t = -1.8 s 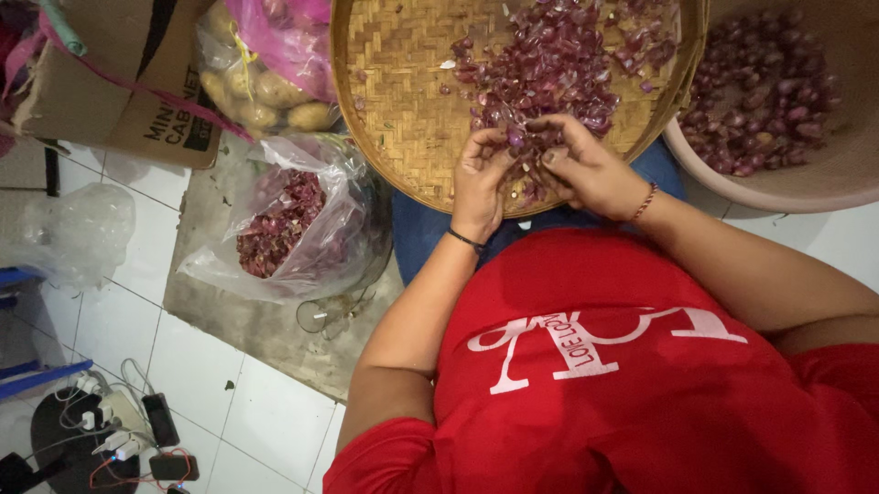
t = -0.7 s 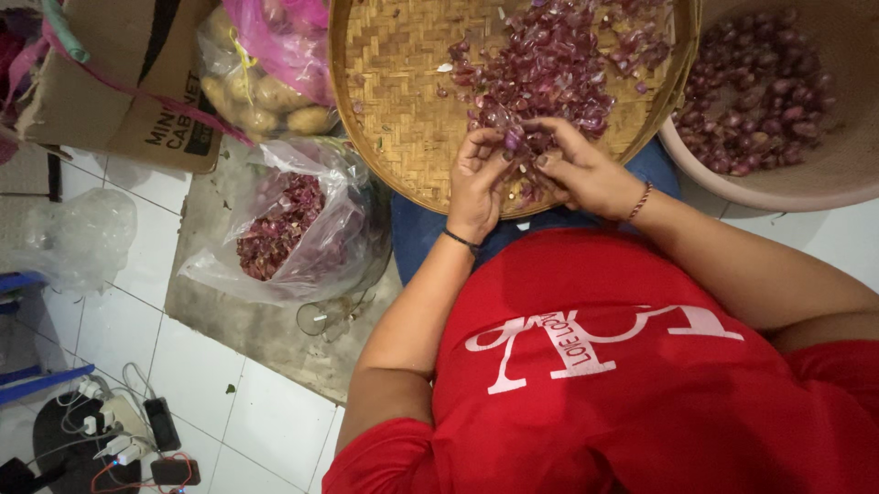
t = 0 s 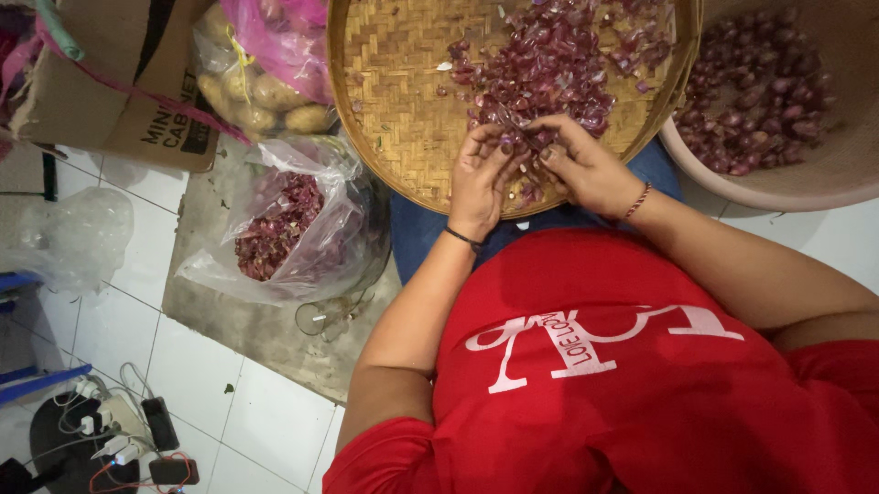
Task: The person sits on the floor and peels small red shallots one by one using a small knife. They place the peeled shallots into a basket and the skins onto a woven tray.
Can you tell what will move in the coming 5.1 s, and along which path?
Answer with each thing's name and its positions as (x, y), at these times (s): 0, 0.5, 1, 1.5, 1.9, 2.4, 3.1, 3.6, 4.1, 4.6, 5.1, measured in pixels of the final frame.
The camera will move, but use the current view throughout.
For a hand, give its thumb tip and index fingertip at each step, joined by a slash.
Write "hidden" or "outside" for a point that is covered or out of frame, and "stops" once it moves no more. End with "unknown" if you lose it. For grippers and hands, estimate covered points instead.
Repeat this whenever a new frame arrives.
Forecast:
small knife with wooden handle: (544, 148) (551, 149) (542, 152) (542, 149) (539, 156) (554, 153) (542, 151) (533, 158) (554, 136) (541, 154) (578, 136)
small red shallot: (507, 141) (492, 135) (502, 144) (507, 144) (507, 147) (512, 145) (506, 142) (498, 152) (508, 145) (514, 163) hidden
left hand: (506, 147)/(500, 129) (491, 144)/(486, 125) (504, 150)/(494, 133) (503, 149)/(501, 129) (507, 151)/(504, 133) (504, 153)/(503, 131) (502, 148)/(499, 130) (509, 157)/(504, 137) (509, 157)/(506, 138) (512, 164)/(512, 158) (477, 25)/outside
right hand: (541, 156)/(527, 128) (553, 153)/(541, 124) (544, 169)/(523, 134) (547, 165)/(532, 125) (544, 168)/(529, 133) (557, 153)/(536, 128) (543, 158)/(527, 127) (542, 167)/(525, 129) (555, 139)/(553, 94) (532, 182)/(525, 144) outside

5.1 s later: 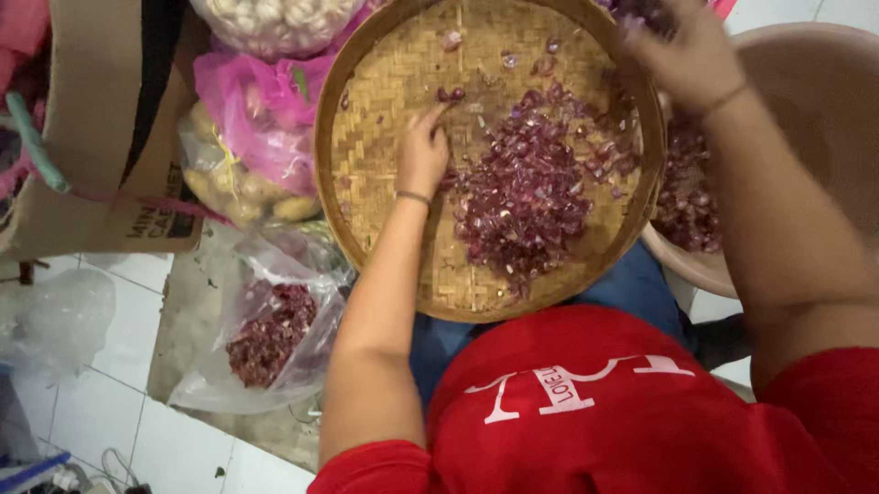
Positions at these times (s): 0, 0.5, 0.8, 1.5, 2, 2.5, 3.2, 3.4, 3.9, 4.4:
small knife with wooden handle: (536, 216) (567, 199) (548, 188) (506, 230) (503, 230) (511, 224) (519, 223) (534, 207) (505, 231) (508, 234)
small red shallot: (444, 96) (431, 111) (461, 161) (479, 243) (486, 242) (489, 232) (485, 230) (479, 232) stops
left hand: (443, 126)/(445, 104) (429, 116)/(431, 106) (458, 161)/(450, 153) (489, 230)/(481, 219) (491, 232)/(485, 218) (493, 230)/(487, 205) (490, 226)/(491, 206) (482, 227)/(480, 207) stops
right hand: (624, 36)/(628, 16) (565, 211)/(549, 184) (548, 202)/(535, 168) (510, 240)/(503, 214) (508, 237)/(505, 218) (510, 234)/(504, 219) (516, 222)/(509, 211) (528, 209)/(524, 185) (516, 244)/(502, 212) (513, 242)/(499, 216)

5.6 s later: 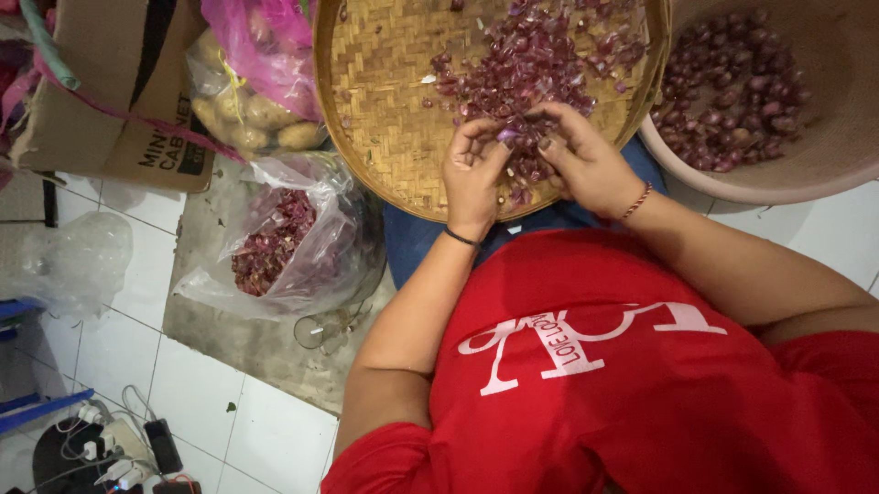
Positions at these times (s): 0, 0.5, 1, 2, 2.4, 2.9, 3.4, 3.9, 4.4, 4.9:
small knife with wooden handle: (545, 143) (538, 147) (545, 151) (539, 147) (530, 150) (528, 154) (559, 140) (527, 153) (545, 150) (545, 152)
small red shallot: (505, 136) (507, 138) (511, 141) (501, 138) (502, 142) (499, 143) (509, 143) (503, 145) (509, 142) (502, 154)
left hand: (505, 143)/(496, 124) (509, 145)/(498, 130) (509, 143)/(503, 127) (496, 144)/(486, 130) (500, 144)/(492, 129) (501, 147)/(492, 130) (502, 150)/(498, 132) (498, 145)/(501, 131) (500, 149)/(506, 133) (494, 155)/(494, 143)
right hand: (543, 149)/(532, 119) (535, 156)/(528, 124) (540, 153)/(525, 133) (545, 161)/(531, 121) (537, 164)/(521, 131) (537, 166)/(522, 132) (553, 138)/(539, 111) (539, 166)/(523, 129) (545, 153)/(527, 130) (537, 170)/(528, 150)

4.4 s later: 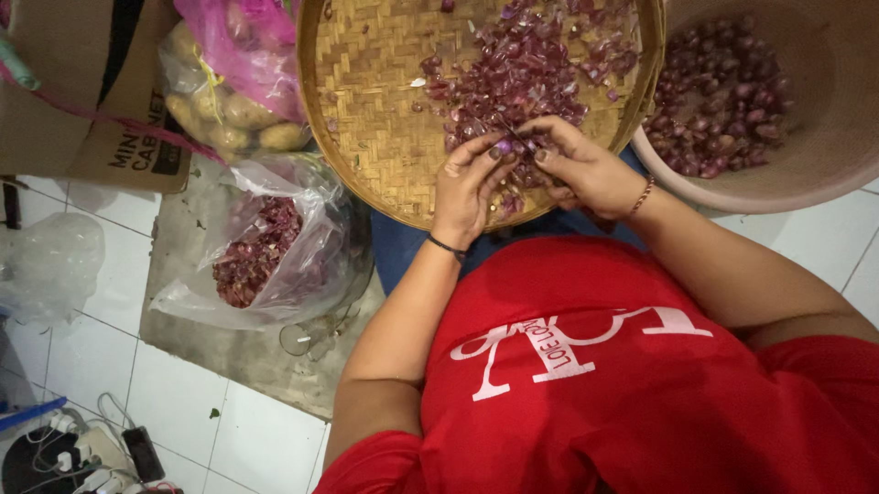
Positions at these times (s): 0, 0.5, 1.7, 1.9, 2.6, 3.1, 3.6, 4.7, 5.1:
small knife with wooden handle: (538, 155) (537, 157) outside (611, 74) (509, 131) (509, 130) (521, 137) (515, 147) (527, 148)
small red shallot: (446, 5) (446, 5) (458, 7) (460, 22) (489, 129) (494, 132) (500, 138) stops
left hand: (493, 153)/(498, 137) (485, 159)/(486, 147) (457, 19)/outside (464, 32)/(461, 11) (494, 133)/(487, 118) (496, 140)/(490, 127) stops
right hand: (538, 158)/(520, 135) (529, 175)/(521, 155) outside (615, 85)/(598, 48) (519, 147)/(515, 109) (514, 142)/(511, 117) (523, 147)/(517, 122) (524, 160)/(513, 130) (529, 161)/(515, 131)

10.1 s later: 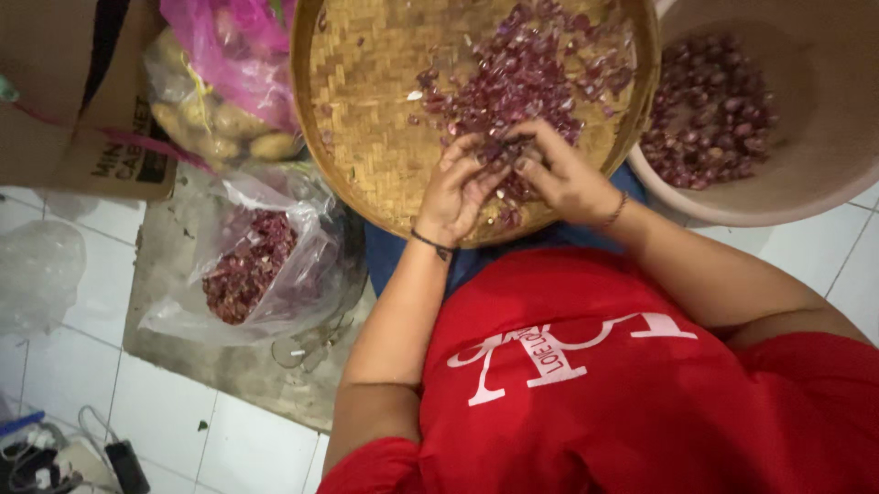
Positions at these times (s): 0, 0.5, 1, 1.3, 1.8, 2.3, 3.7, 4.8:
small knife with wooden handle: (516, 154) (523, 156) (550, 131) (540, 154) (585, 141) (628, 128) stops
small red shallot: (488, 150) (486, 151) (472, 145) (500, 165) hidden hidden hidden hidden
handful of unpeeled shallots: hidden hidden hidden hidden hidden hidden (658, 105) (783, 10)
left hand: (478, 159)/(482, 141) (482, 154)/(486, 139) (462, 154)/(459, 136) (499, 167)/(498, 162) (511, 170)/(518, 159) (506, 172)/(512, 158) (508, 188)/(516, 175) (415, 120)/(394, 87)
right hand: (517, 165)/(506, 138) (520, 158)/(512, 135) (547, 149)/(527, 118) (517, 182)/(509, 149) outside (682, 77)/(681, 46) (637, 108)/(659, 89) (777, 18)/(752, 0)

